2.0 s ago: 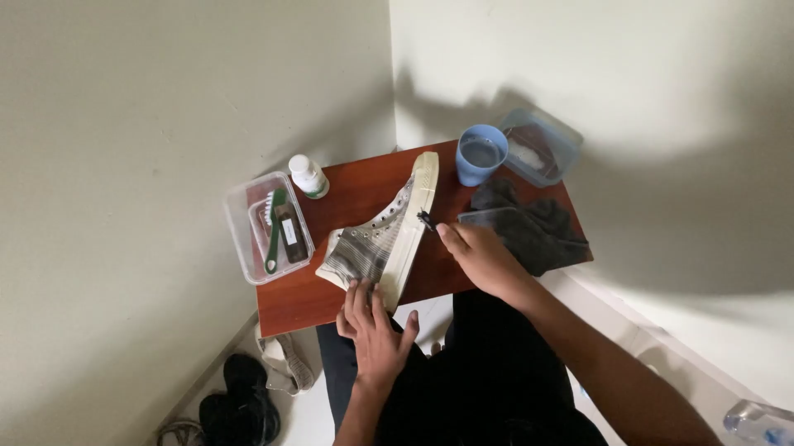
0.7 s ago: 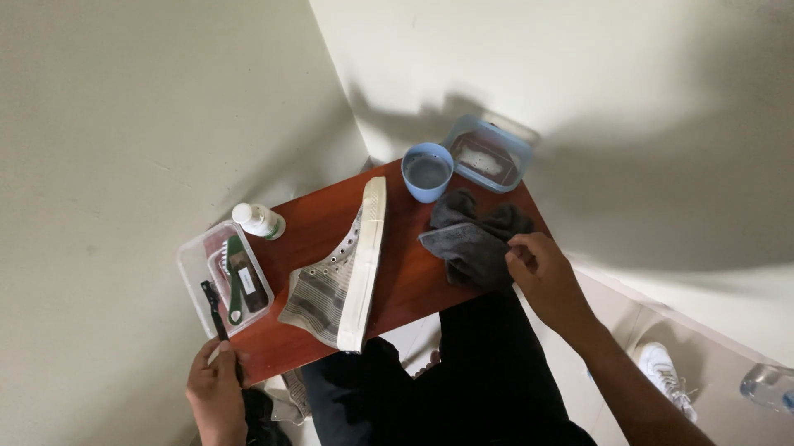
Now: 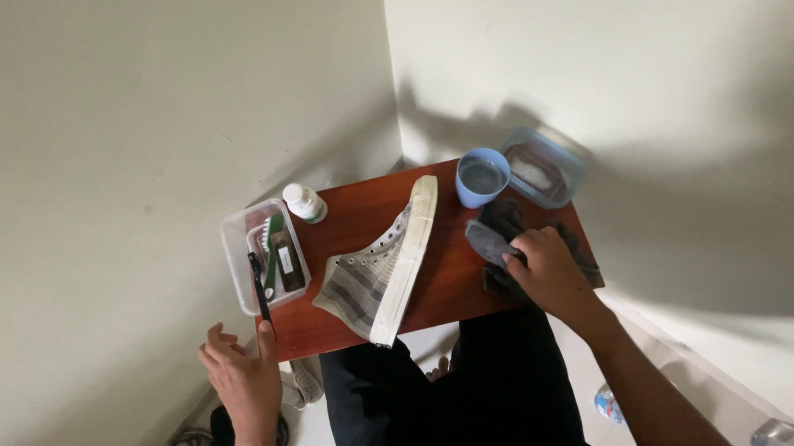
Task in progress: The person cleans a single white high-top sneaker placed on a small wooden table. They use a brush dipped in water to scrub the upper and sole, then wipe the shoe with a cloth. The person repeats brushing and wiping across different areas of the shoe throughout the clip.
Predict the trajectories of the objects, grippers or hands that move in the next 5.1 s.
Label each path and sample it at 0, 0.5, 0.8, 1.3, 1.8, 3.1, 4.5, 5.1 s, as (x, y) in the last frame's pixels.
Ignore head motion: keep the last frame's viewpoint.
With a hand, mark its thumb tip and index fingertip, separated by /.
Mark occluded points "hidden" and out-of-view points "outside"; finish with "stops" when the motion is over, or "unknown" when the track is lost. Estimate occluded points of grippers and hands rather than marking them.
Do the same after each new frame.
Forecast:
white plaid high-top sneaker: (383, 270) (379, 269) (379, 268) (386, 268) (380, 271) (363, 292) (373, 275) (379, 280)
dark grey cloth: (515, 248) (492, 266) (479, 279) (475, 292) (477, 291) (483, 299) (421, 309) (417, 275)
left hand: (267, 326)/(222, 326) (404, 349)/(354, 315) (404, 336)/(356, 313) (364, 358)/(349, 317) (402, 336)/(359, 323) (485, 298)/(469, 286) (383, 330)/(341, 312) (403, 343)/(361, 314)
right hand: (507, 256)/(512, 255) (417, 256)/(408, 238) (394, 300)/(370, 291) (398, 359)/(403, 372) (484, 260)/(470, 243) (501, 251)/(492, 232) (385, 380)/(377, 369) (407, 285)/(406, 282)

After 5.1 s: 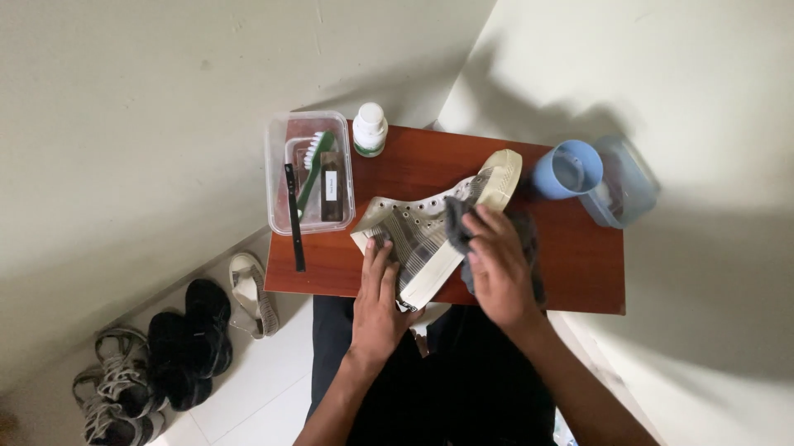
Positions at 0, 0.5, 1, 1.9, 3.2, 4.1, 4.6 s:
black toothbrush: (294, 218) (294, 218) (294, 218) (294, 218) (294, 218) (517, 209) (644, 204)
dark grey cloth: (496, 242) (496, 281) (557, 271) (563, 265) (568, 278) stops
left hand: (424, 305)/(399, 263) (422, 306)/(398, 263) (407, 299)/(397, 264) (419, 298)/(396, 254) (291, 265)/(284, 252) (525, 288)/(518, 271) (629, 240)/(646, 221)
right hand: (475, 249)/(469, 245) (459, 345)/(450, 333) (614, 261)/(599, 256) (623, 236)/(605, 239) (329, 250)/(328, 244) (532, 242)/(527, 219) (653, 223)/(650, 210)

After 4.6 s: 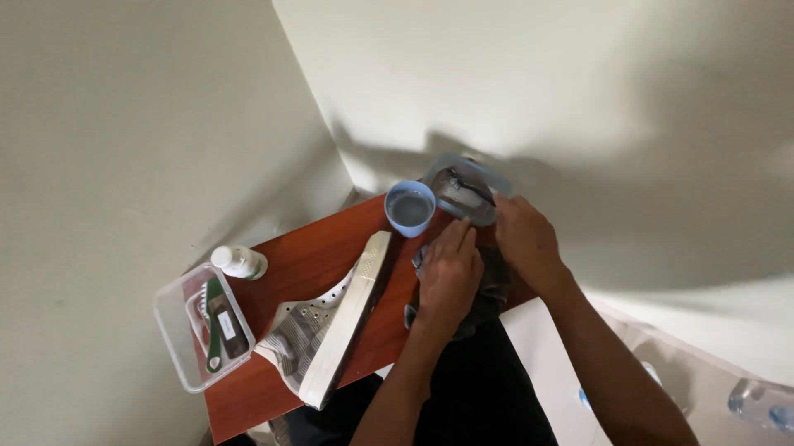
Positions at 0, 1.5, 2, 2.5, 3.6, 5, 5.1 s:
black toothbrush: (489, 199) (411, 295) (395, 302) (403, 274) (407, 250) (396, 303) (413, 261)
left hand: (473, 248)/(473, 227) (330, 358)/(317, 340) (337, 364)/(322, 359) (342, 365)/(324, 361) (347, 366)/(332, 349) (358, 370)/(333, 348) (353, 365)/(327, 348)
right hand: (497, 215)/(493, 204) (409, 293)/(436, 291) (375, 306)/(418, 300) (376, 282)/(414, 274) (373, 255)/(403, 271) (365, 302)/(392, 311) (381, 264)/(404, 277)

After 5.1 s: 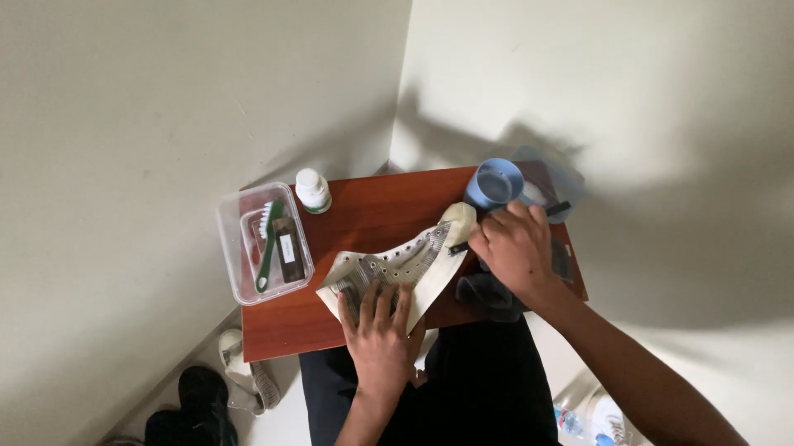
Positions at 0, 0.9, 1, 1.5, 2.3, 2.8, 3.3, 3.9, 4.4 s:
black toothbrush: (506, 229) (483, 264) (492, 247) (482, 267) (474, 266) (469, 271) (493, 247) (498, 255) (496, 247)
left hand: (422, 308)/(406, 284) (422, 312)/(410, 288) (418, 318)/(408, 287) (415, 327)/(406, 293) (420, 328)/(413, 294) (426, 328)/(414, 299) (423, 328)/(411, 296) (415, 328)/(404, 291) (416, 321)/(400, 291)
right hand: (476, 222)/(494, 241) (460, 256)/(476, 271) (472, 237)/(489, 251) (452, 257)/(472, 274) (442, 256)/(463, 267) (442, 268)/(456, 278) (466, 239)/(482, 257) (475, 247)/(489, 262) (469, 238)/(486, 260)

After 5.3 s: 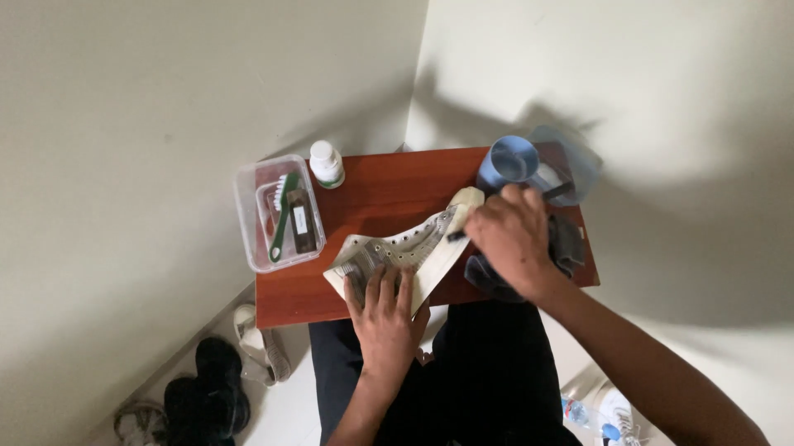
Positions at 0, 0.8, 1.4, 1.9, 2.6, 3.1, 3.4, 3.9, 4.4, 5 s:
black toothbrush: (506, 213) (494, 229) (477, 249) (496, 229) (516, 212) (508, 219) (508, 217) (487, 249) (505, 236) (492, 247)
left hand: (425, 294)/(408, 269) (424, 295)/(406, 269) (424, 296)/(411, 268) (413, 300)/(415, 271) (415, 302)/(416, 272) (417, 297)/(422, 277) (418, 302)/(426, 278) (421, 302)/(425, 276) (422, 306)/(418, 274) (426, 299)/(410, 270)
right hand: (472, 209)/(486, 229) (467, 224)/(483, 244) (449, 242)/(465, 259) (468, 226)/(477, 243) (484, 207)/(500, 228) (476, 220)/(492, 241) (466, 230)/(491, 242) (461, 241)/(479, 257) (484, 227)/(494, 244) (473, 246)/(481, 253)

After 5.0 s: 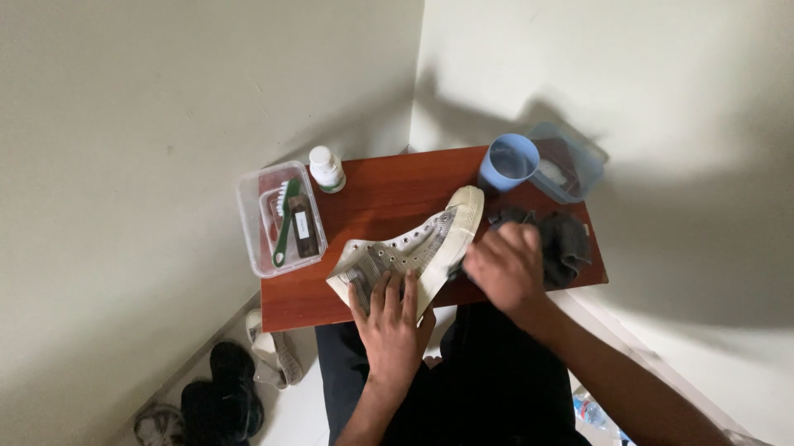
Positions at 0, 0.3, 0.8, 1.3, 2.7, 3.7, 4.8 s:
black toothbrush: (494, 248) (485, 249) (490, 235) (489, 219) (509, 226) (514, 209) (516, 201)
left hand: (428, 301)/(410, 273) (426, 304)/(410, 274) (419, 302)/(401, 273) (416, 298)/(405, 277) (428, 297)/(408, 277) (431, 300)/(412, 279) (435, 304)/(422, 284)
right hand: (474, 246)/(483, 253) (465, 249)/(474, 256) (454, 232)/(472, 250) (457, 221)/(473, 240) (481, 217)/(497, 233) (478, 204)/(494, 224) (482, 200)/(496, 222)

